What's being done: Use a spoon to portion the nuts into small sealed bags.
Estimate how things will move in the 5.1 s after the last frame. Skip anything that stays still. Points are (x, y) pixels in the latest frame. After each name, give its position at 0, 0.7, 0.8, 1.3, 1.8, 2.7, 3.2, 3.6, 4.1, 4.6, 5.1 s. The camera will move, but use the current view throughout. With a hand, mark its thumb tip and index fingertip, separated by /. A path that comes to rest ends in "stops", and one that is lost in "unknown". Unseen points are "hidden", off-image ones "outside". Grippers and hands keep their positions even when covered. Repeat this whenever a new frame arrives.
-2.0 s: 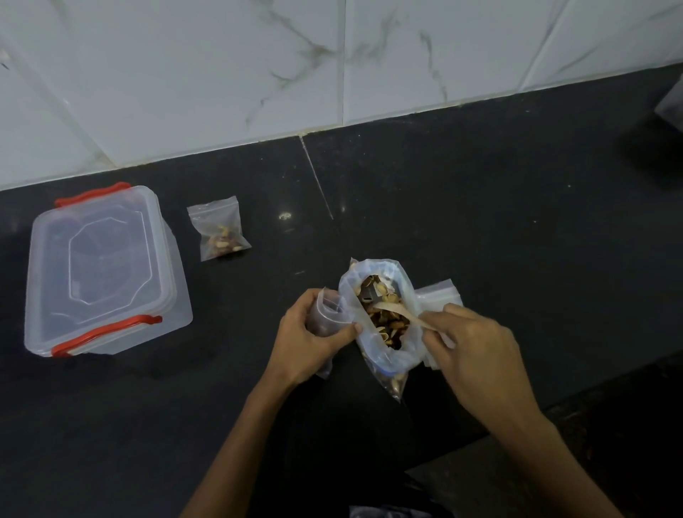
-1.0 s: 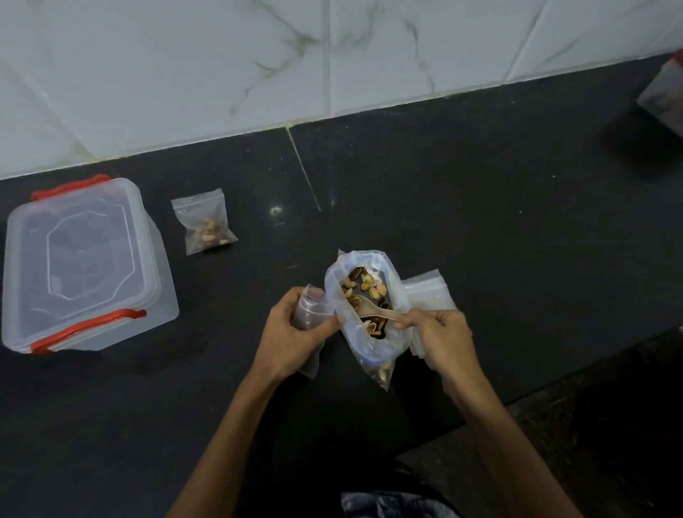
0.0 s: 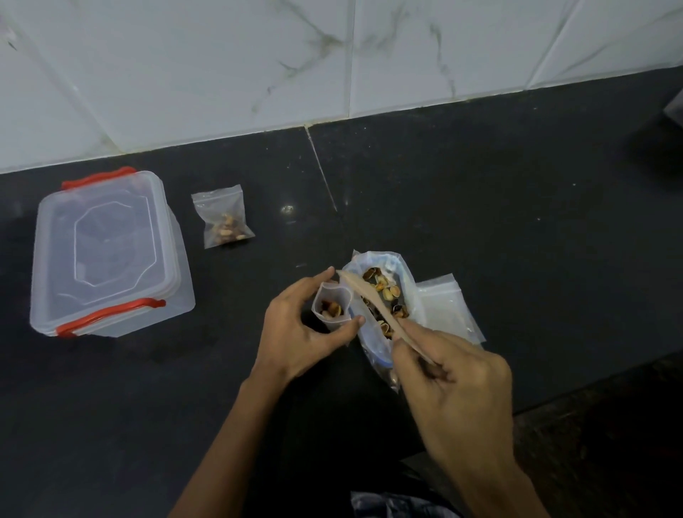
wooden spoon: (390, 319) (402, 321) (400, 315) (407, 312) (419, 304) (410, 314) stops
small clear zip bag: (333, 309) (338, 314) (338, 314) (334, 311) (329, 305) (324, 298) (294, 303) (275, 326) (253, 333) (242, 332) (239, 327)
left hand: (361, 320)/(340, 271) (363, 329)/(352, 293) (362, 329)/(353, 295) (360, 322)/(354, 292) (357, 312)/(342, 276) (339, 313)/(304, 261) (286, 282)/(301, 270) (259, 292)/(271, 295) (248, 299)/(258, 297) (240, 297)/(247, 298) (209, 295)/(216, 305)
right hand: (396, 334)/(383, 322) (413, 320)/(413, 330) (414, 315)/(410, 323) (412, 324)/(408, 326) (440, 323)/(434, 329) (430, 313)/(427, 330) (326, 279)/(331, 262) (284, 282)/(277, 290) (260, 285)/(249, 295) (249, 281)/(241, 293) (228, 266)/(227, 290)

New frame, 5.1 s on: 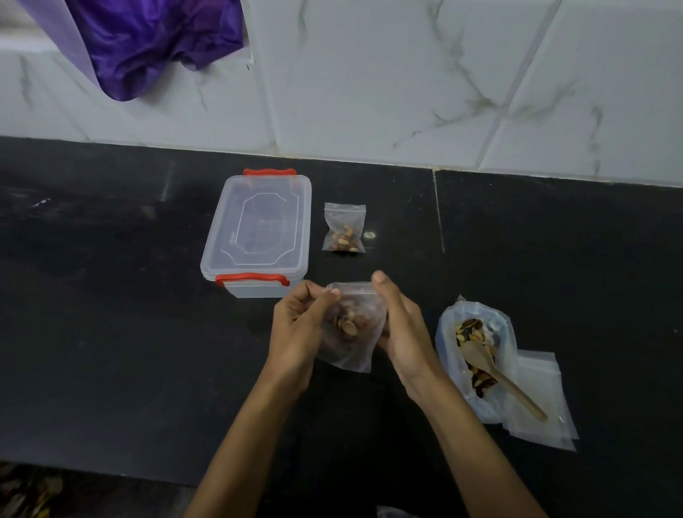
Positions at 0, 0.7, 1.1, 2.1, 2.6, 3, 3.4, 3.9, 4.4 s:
small clear zip bag: (351, 326) (356, 330) (352, 325) (352, 331) (347, 329) (354, 331) (352, 331) (359, 326) (350, 303)
left hand: (337, 290)/(339, 301) (344, 290)/(352, 297) (337, 286)/(341, 293) (358, 288)/(362, 296) (349, 297)/(349, 294) (354, 297)/(360, 299) (353, 298)/(359, 294) (332, 291)/(335, 302) (326, 304)/(330, 303)
right hand: (365, 272)/(347, 291) (347, 294)/(339, 301) (361, 290)/(351, 288) (375, 287)/(361, 294) (365, 293)/(355, 296) (375, 290)/(369, 300) (361, 291)/(354, 289) (375, 289)/(364, 295) (365, 308)/(370, 289)

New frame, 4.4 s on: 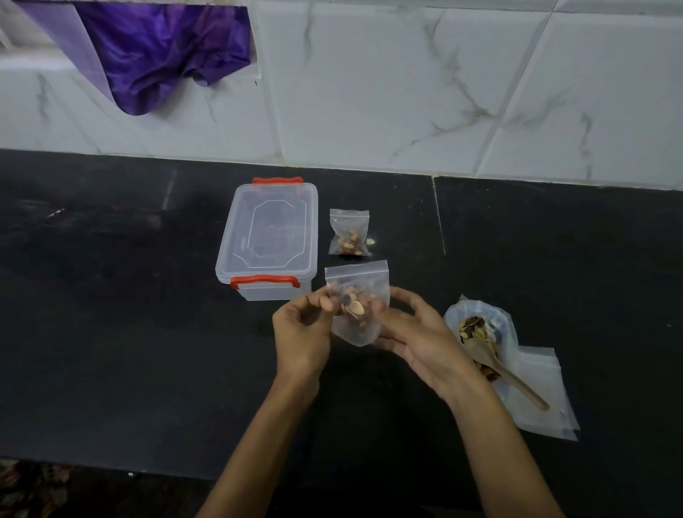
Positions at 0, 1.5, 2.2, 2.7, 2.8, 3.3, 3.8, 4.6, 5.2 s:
small clear zip bag: (357, 303) (352, 254) stops
small clear zip bag: hidden hidden (535, 390) (535, 390) (537, 392) (547, 396) (551, 404) (444, 302) (382, 326)
left hand: (337, 302)/(341, 301) (371, 301)/(357, 243) (422, 314)/(407, 256) (425, 327)/(407, 273) (425, 330)/(406, 278) (402, 331)/(385, 279) (375, 317)/(360, 266) (379, 281)/(385, 268) (372, 313)/(366, 290)
right hand: (375, 305)/(378, 288) (417, 293)/(417, 262) (560, 370)/(579, 371) (574, 379)/(573, 381) (568, 377)/(574, 379) (579, 388)/(573, 381) (586, 390)/(584, 387) (471, 294)/(476, 276) (404, 305)/(401, 295)

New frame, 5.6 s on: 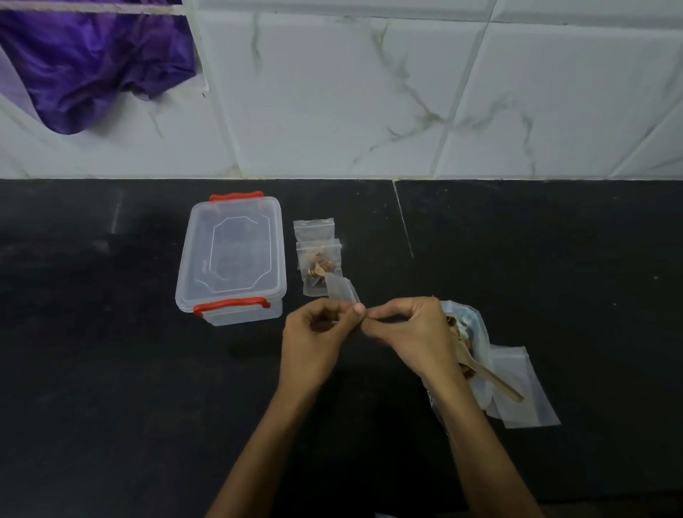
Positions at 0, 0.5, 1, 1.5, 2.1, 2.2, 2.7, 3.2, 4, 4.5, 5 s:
wooden spoon: (483, 372) (483, 372) (483, 372) (483, 372) (483, 372) (483, 372) (478, 352) (473, 343) (477, 346) (501, 358) (542, 319)
small clear zip bag: (344, 294) (354, 326) (360, 327) (359, 350) (355, 333) (360, 335) (396, 346) (406, 323) (416, 321) (415, 317) (429, 320)
left hand: (361, 311)/(363, 309) (355, 324)/(356, 328) (361, 315)/(361, 322) (378, 387)/(377, 308) (383, 352)/(364, 291) (388, 354)/(368, 293) (425, 358)/(409, 311) (427, 315)/(438, 300) (435, 303)/(443, 302) (445, 299)/(434, 287) (473, 329)/(447, 268)
right hand: (354, 320)/(359, 314) (371, 311)/(372, 314) (361, 320)/(345, 299) (357, 364)/(349, 328) (464, 339)/(459, 320) (491, 375)/(497, 353) (481, 351)/(481, 340) (481, 340)/(473, 341) (487, 342)/(477, 339) (518, 360)/(508, 354) (556, 325)/(555, 318)

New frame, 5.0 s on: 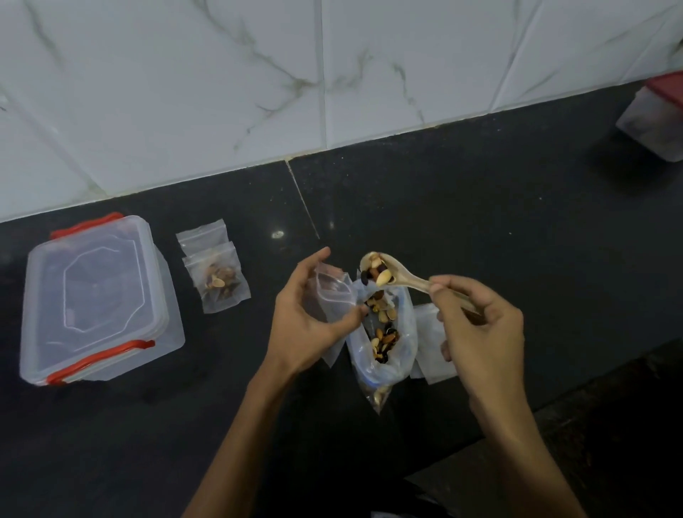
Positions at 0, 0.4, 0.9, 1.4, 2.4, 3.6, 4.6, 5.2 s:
wooden spoon: (418, 283) (378, 283) (402, 312) (397, 322) (394, 309) (356, 299) (380, 331) (392, 307)
small clear zip bag: (331, 307) (336, 305) (325, 342) (342, 367) (337, 365) (318, 340) (334, 345) (332, 346)
left hand: (365, 309)/(333, 250) (370, 306)/(334, 245) (346, 330)/(326, 288) (365, 355)/(339, 317) (358, 358)/(325, 319) (352, 337)/(302, 283) (361, 355)/(325, 302) (358, 353)/(323, 300)
right hand: (435, 283)/(431, 278) (388, 292)/(385, 277) (410, 305)/(400, 298) (394, 306)/(384, 311) (393, 288)/(382, 296) (367, 302)/(352, 292) (379, 317)/(375, 330) (394, 281)/(385, 290)

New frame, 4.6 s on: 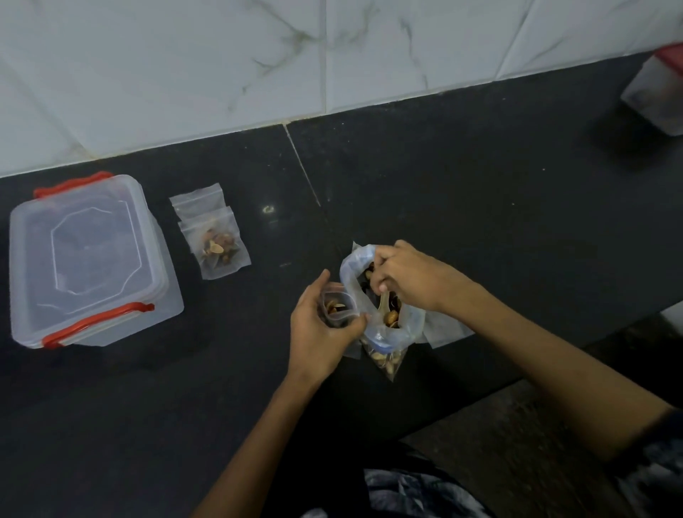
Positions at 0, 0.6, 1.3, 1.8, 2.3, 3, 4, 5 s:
wooden spoon: (385, 296) (398, 272) (354, 258) (353, 275) (330, 288) (322, 306) (411, 286) (406, 294)
small clear zip bag: (338, 311) (337, 311) (335, 296) (329, 303) (323, 308) (322, 301) (319, 310) (279, 325)
left hand: (366, 320)/(328, 268) (363, 318)/(327, 265) (363, 305)/(317, 249) (357, 300)/(313, 247) (354, 309)/(285, 244) (353, 305)/(286, 237) (345, 308)/(284, 238) (268, 295)/(274, 295)
right hand: (383, 284)/(378, 296) (399, 247)/(389, 257) (364, 237)/(353, 239) (370, 271)/(362, 275) (355, 297)/(342, 292) (351, 313)/(330, 308) (420, 276)/(420, 272) (288, 293)/(279, 294)

